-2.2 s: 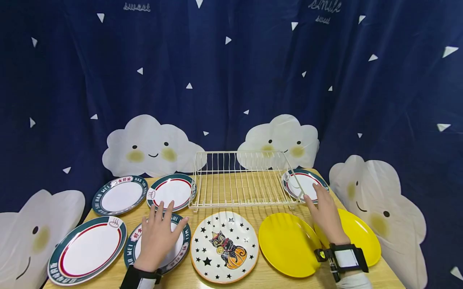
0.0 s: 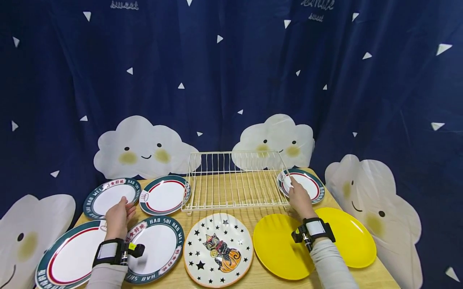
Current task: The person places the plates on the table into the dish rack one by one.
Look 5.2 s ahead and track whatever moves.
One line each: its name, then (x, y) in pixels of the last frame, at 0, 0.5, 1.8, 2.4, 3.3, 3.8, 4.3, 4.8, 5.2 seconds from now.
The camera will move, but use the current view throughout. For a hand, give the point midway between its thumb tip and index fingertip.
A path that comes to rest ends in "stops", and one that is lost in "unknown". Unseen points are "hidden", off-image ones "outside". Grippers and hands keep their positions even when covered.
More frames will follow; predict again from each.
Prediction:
teal-rimmed white plate with lettering: (112, 198) (112, 199) (112, 199) (114, 189) (117, 170) (155, 163) (196, 178) (219, 194) (222, 196)
left hand: (127, 198) (127, 207) (129, 208) unknown
right hand: (293, 181) (293, 181) (292, 182) (293, 182) (292, 181) (292, 182) (277, 180) (252, 195) (252, 200)

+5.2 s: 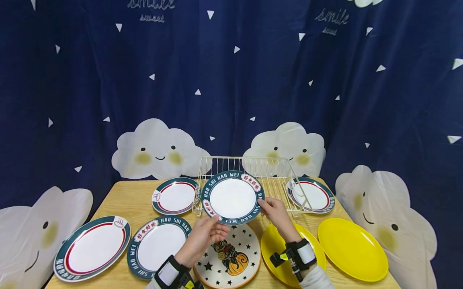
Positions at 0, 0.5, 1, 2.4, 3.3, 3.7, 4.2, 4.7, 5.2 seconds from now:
teal-rimmed white plate with lettering: (233, 197) (242, 197) (263, 198) (297, 176) (293, 184) (291, 185) (287, 185) (283, 186) (283, 185)
left hand: (224, 218) (222, 219) (198, 196) (198, 194) (198, 194) (197, 195) (196, 197) (192, 200) (192, 199)
right hand: (261, 204) (271, 201) (291, 203) (318, 179) (309, 185) (304, 189) (295, 193) (289, 196) (296, 191)

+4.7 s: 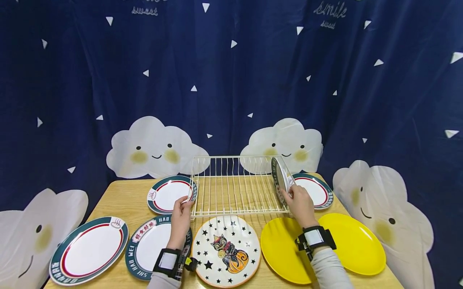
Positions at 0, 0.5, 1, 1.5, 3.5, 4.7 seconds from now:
teal-rimmed white plate with red ring: (171, 195) (171, 195) (171, 195) (171, 195) (171, 194) (152, 183)
left hand: (191, 199) (191, 199) (191, 198) (190, 198) (152, 205) (129, 192)
right hand: (288, 193) (295, 187) (302, 186) (300, 190) stops

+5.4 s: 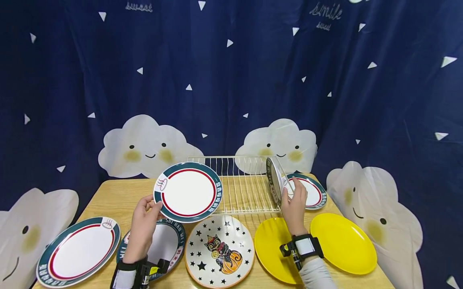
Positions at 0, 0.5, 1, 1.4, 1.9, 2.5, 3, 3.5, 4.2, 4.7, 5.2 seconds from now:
teal-rimmed white plate with red ring: (188, 193) (211, 201) (221, 204) (233, 200) (249, 199) (256, 193) (270, 161) (266, 170) (267, 178) stops
left hand: (161, 198) (184, 204) (195, 208) (191, 204) (182, 197) stops
right hand: (290, 183) (250, 209) (249, 213) (260, 208) (274, 206) (282, 201) (291, 176) (276, 171) (274, 180) (276, 185) (277, 194)

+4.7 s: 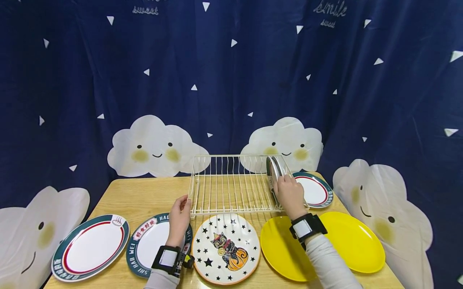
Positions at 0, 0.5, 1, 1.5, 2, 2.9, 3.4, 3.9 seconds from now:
left hand: (191, 198) (191, 198) (191, 197) (190, 197) (191, 198) (129, 239) unknown
right hand: (281, 183) (282, 192) (292, 195) (303, 195) stops

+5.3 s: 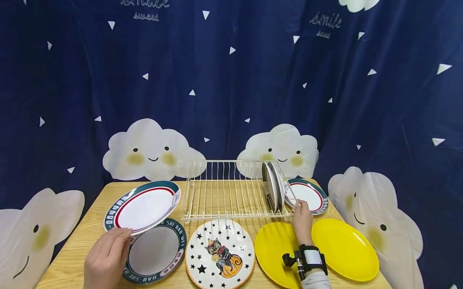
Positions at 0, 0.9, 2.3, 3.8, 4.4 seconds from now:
teal-rimmed white plate with red ring: (143, 208) (209, 236) (229, 240) (256, 238) (267, 187)
left hand: (133, 234) (182, 249) (202, 258) (187, 201) (187, 200)
right hand: (299, 202) (267, 215) (262, 227) (288, 224) (292, 182)

